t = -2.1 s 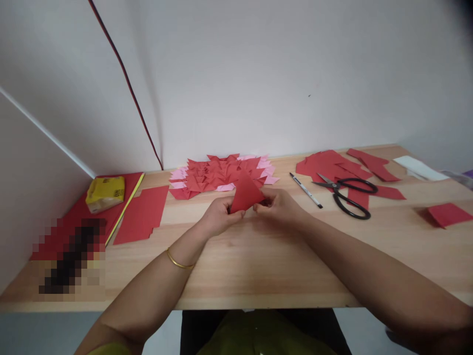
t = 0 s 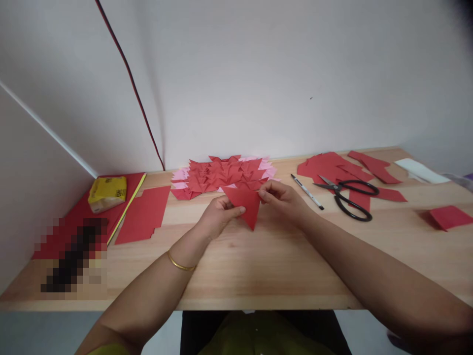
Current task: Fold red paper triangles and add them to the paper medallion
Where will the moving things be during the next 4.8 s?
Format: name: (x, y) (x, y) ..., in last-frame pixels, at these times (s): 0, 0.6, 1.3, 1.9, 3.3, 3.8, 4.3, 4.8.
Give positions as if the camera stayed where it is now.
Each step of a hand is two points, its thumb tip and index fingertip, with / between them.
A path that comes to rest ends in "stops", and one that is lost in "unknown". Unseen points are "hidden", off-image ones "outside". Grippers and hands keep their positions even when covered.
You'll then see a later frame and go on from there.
red paper triangle: (246, 202) (252, 214) (252, 218) (256, 205) (243, 206) (242, 203) (247, 200) (249, 201)
left hand: (247, 210)/(248, 200) (236, 198)/(238, 192) (235, 214)/(236, 217) (222, 203)/(220, 205) (237, 198)/(235, 194) (243, 202)/(242, 205) (248, 207)/(247, 197) (246, 205)/(245, 197)
right hand: (260, 193)/(264, 199) (257, 200)/(261, 205) (255, 205)/(257, 211) (264, 191)/(269, 197) (256, 200)/(256, 202) (260, 204)/(254, 203) (255, 198)/(252, 201) (256, 198)/(253, 201)

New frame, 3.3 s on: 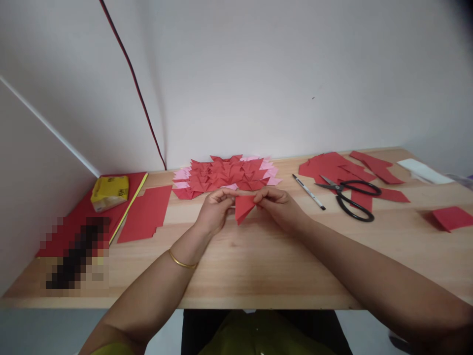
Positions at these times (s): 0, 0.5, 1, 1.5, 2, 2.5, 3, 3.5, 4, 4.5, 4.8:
red paper triangle: (244, 206) (244, 202) (248, 200) (250, 200) (251, 200) (251, 201) (254, 204) stops
left hand: (238, 198)/(237, 194) (244, 202)/(243, 205) (249, 207)/(248, 196) (247, 205)/(247, 197) (246, 204)/(245, 203) (246, 204)/(243, 206) (248, 206)/(247, 209) (245, 204)/(244, 207) (244, 203)/(243, 208) (245, 206)/(243, 211) (242, 204)/(239, 209)

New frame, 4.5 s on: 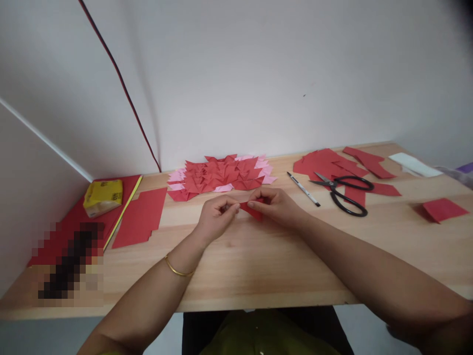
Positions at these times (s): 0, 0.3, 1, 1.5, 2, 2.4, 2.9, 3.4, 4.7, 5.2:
red paper triangle: (251, 209) (250, 206) (250, 207) (252, 209) (251, 211) (250, 210) (249, 208) (248, 208) (245, 215) (242, 220)
right hand: (249, 203)/(252, 207) (254, 200)/(253, 202) (255, 200)/(257, 205) (255, 202)/(259, 207) (253, 203)/(256, 208) (253, 202)/(257, 208) (253, 202)/(256, 206) (252, 203)/(257, 208) (248, 212)/(256, 218) (248, 216)/(261, 221)

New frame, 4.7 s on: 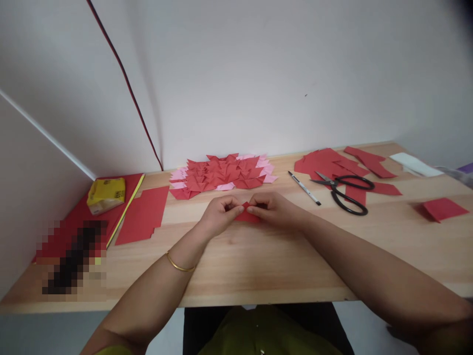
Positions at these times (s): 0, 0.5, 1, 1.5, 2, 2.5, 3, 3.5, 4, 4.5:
red paper triangle: (246, 213) (243, 217) (239, 209) (239, 208) (248, 193) (243, 198) (247, 199) (251, 189) (246, 199) (250, 194)
left hand: (246, 207)/(240, 213) (246, 206)/(243, 213) (237, 197)/(232, 203) (239, 198)/(235, 203) (242, 200)/(238, 204) (250, 212)/(246, 213) (246, 205)/(243, 208) (230, 192)/(229, 193) (247, 209)/(245, 211) (224, 191)/(222, 193)
right hand: (250, 210)/(257, 216) (249, 213)/(262, 218) (254, 204)/(271, 210) (253, 200)/(262, 206) (252, 201)/(252, 202) (249, 207)/(244, 209) (249, 209)/(242, 213) (252, 200)/(245, 201) (246, 210)/(241, 216) (250, 208)/(251, 213)

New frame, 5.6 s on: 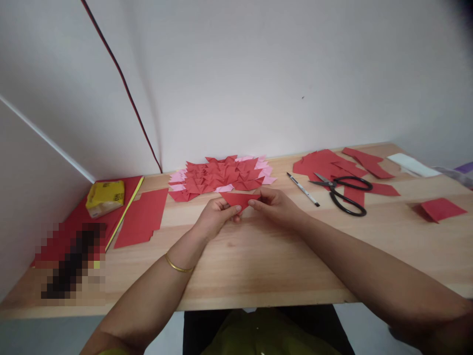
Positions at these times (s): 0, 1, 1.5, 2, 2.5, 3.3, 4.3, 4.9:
red paper triangle: (241, 199) (252, 210) (252, 210) (253, 209) (251, 210) (252, 208) (247, 209) (252, 209)
left hand: (243, 208)/(243, 207) (248, 219)/(255, 213) (255, 238)/(258, 220) (256, 242)/(258, 222) (252, 238)/(253, 229) (257, 247)/(256, 223) (240, 218)/(235, 215) (251, 216)/(248, 214)
right hand: (250, 203)/(248, 204) (260, 204)/(263, 208) (262, 204)/(264, 205) (269, 199)/(270, 201) (264, 208)/(263, 209) (266, 203)/(265, 203) (257, 216)/(260, 212) (261, 214)/(259, 212)

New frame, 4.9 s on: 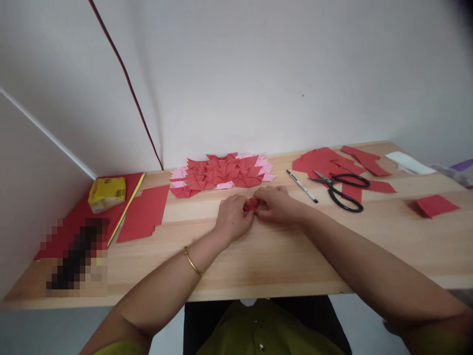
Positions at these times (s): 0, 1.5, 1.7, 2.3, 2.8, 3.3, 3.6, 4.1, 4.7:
left hand: (250, 212)/(248, 210) (247, 216)/(254, 218) (248, 216)/(253, 218) (249, 217)/(253, 219) (246, 219)/(254, 219) (247, 222)/(252, 220) (246, 222)/(251, 223) stops

